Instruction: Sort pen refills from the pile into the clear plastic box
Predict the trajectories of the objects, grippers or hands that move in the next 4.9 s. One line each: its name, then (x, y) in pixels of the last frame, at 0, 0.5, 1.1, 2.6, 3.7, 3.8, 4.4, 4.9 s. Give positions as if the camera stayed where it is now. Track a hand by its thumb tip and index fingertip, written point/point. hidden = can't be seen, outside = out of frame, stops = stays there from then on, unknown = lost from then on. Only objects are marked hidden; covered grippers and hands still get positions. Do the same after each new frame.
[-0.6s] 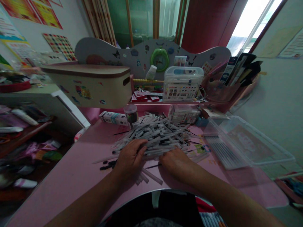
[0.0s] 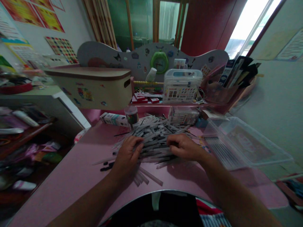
left hand: (142, 144)/(144, 141) (142, 145)/(146, 142) (144, 146)/(147, 144) (147, 149)/(148, 148) (147, 151)/(151, 148) (147, 151)/(151, 147) (147, 150)/(151, 145) (149, 152)/(154, 147)
right hand: (174, 149)/(172, 151) (182, 139)/(181, 141) (182, 140)/(181, 142) (158, 137)/(158, 135) (160, 132)/(159, 134) (160, 133)/(159, 135) (160, 139)/(158, 138) (162, 138)/(168, 149)

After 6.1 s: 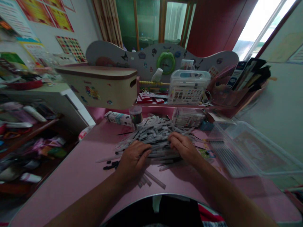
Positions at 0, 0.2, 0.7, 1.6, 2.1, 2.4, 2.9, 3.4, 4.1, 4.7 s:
translucent grey gel pen: hidden hidden hidden hidden hidden (139, 134) (137, 142) (144, 144) (143, 146) (142, 147)
left hand: (150, 151)/(153, 149) (150, 150)/(153, 149) (150, 150)/(152, 149) (146, 145)/(148, 142) (146, 145)/(148, 142) (142, 140)/(144, 140) (143, 140)/(143, 139) (147, 143)/(145, 141) (146, 142)/(150, 144) (146, 144)/(149, 145)
right hand: (170, 139)/(172, 146) (169, 143)/(171, 147) (169, 141)/(172, 147) (169, 140)/(165, 137) (171, 136)/(167, 136) (175, 135)/(172, 135) (166, 143)/(167, 142) (165, 143)/(164, 143) (163, 145)/(164, 146) (160, 144)/(161, 146)

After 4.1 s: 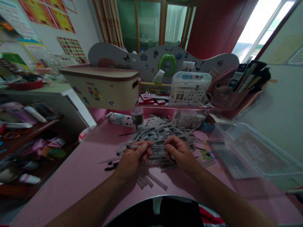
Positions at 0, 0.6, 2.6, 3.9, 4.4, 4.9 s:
left hand: (148, 143)/(152, 145) (148, 145)/(151, 146) (149, 148)/(149, 139) (151, 154)/(153, 146) (152, 153)/(156, 152) (152, 152)/(154, 150)

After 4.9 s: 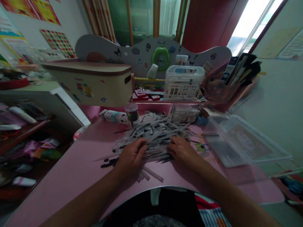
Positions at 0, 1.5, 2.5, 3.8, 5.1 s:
right hand: (169, 150)/(170, 153) (196, 131)/(197, 132) (192, 129)/(188, 128) (175, 143)/(173, 142) (174, 144)/(172, 143)

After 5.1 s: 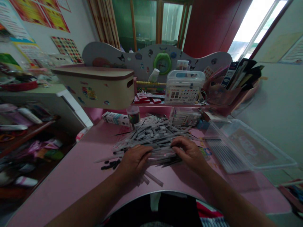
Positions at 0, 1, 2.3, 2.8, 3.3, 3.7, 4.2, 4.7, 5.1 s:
translucent grey gel pen: hidden hidden hidden hidden (144, 141) (143, 137) (136, 142) (143, 145) (147, 146)
left hand: (150, 154)/(154, 151) (150, 154)/(155, 152) (147, 150)/(150, 147) (143, 147)/(144, 146) (144, 149)/(146, 149) (144, 146)/(146, 146) (145, 145)/(140, 142) (146, 144)/(146, 143) (147, 145)/(147, 144)
right hand: (174, 148)/(172, 147) (172, 149)/(174, 153) (185, 137)/(181, 139) (187, 143)/(183, 144) (192, 148)/(186, 148) (188, 146)/(184, 148) (180, 148)/(181, 150) (177, 145)/(178, 143) (166, 149)/(168, 148)

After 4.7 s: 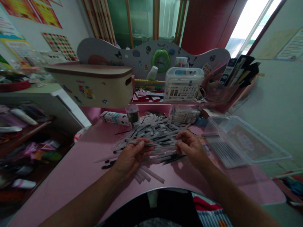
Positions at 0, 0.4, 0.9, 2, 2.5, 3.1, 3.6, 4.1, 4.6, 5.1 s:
translucent grey gel pen: (144, 143) (148, 144) (149, 146) (150, 150) (231, 112) hidden hidden hidden hidden hidden
left hand: (146, 142)/(146, 141) (148, 143)/(147, 142) (150, 147)/(149, 145) (157, 152)/(157, 150) (154, 152)/(153, 142) (153, 152)/(152, 143) (151, 150)/(150, 142) (147, 147)/(147, 141) (147, 146)/(148, 140) (145, 145)/(147, 140)
right hand: (177, 142)/(179, 140) (167, 146)/(168, 145) (164, 152)/(166, 150) (163, 156)/(164, 155) (237, 127)/(235, 125) unknown

